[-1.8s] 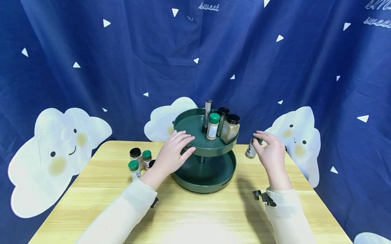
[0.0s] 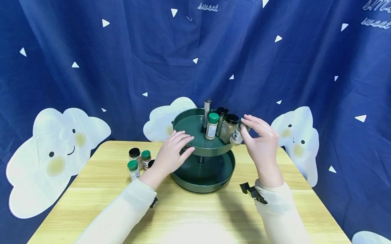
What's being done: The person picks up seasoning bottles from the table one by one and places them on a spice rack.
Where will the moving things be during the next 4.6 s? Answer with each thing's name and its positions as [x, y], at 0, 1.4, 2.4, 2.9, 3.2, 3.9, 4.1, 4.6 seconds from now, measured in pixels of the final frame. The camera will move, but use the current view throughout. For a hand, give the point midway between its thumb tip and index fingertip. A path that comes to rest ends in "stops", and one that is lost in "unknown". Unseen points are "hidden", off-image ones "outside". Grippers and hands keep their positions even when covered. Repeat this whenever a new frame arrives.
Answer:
green-capped seasoning bottle with white label: [238, 135] [221, 134] [217, 135] [216, 136] [217, 135] stops
right hand: [243, 121] [223, 122] [217, 124] [215, 123] [216, 123] [218, 124] [218, 125] [222, 127]

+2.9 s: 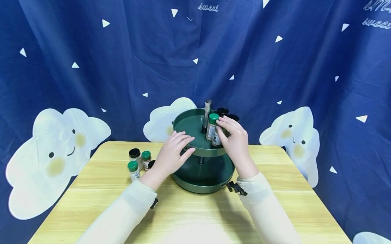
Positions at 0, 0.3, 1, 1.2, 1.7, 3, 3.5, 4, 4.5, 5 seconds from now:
right hand: [216, 123] [216, 123] [218, 124] [219, 125] [222, 128] [227, 138] [229, 143] [230, 152] [227, 158] [223, 166]

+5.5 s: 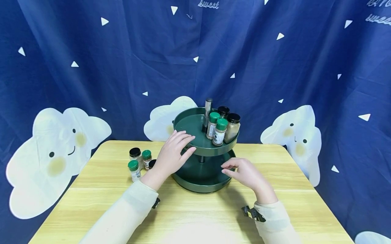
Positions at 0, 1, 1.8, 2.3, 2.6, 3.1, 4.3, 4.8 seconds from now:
right hand: [221, 171] [218, 180] [219, 186] stops

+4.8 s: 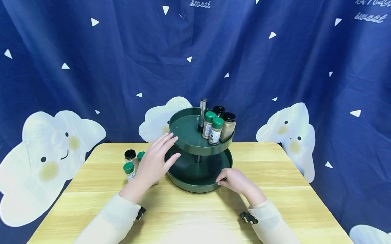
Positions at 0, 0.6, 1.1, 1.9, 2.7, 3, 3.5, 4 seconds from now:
black-capped square jar of beige powder: [154, 178] [154, 178] [154, 178] [154, 178] [155, 171] [158, 171] [159, 170] [161, 174]
left hand: [177, 147] [166, 154] [159, 158] [155, 166] [155, 166] [155, 166] [154, 168] [156, 170]

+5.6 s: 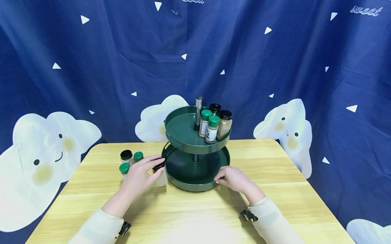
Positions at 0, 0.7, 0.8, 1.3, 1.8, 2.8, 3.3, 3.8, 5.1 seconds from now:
black-capped square jar of beige powder: [160, 174] [169, 169] [170, 169] [177, 169] [185, 172] [199, 175] [202, 176] [205, 176] [206, 175]
left hand: [162, 165] [171, 161] [172, 161] [180, 162] [189, 166] [204, 171] [207, 170] [209, 170] [211, 172]

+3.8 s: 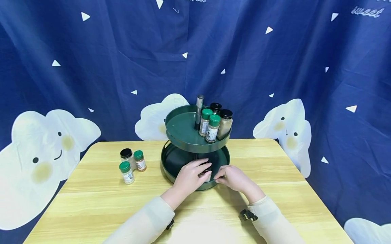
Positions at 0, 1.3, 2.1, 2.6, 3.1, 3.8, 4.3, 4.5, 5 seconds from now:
left hand: [209, 169] [211, 171] [208, 173] [200, 169] [194, 170] [178, 164] [163, 162] [157, 160] [143, 158]

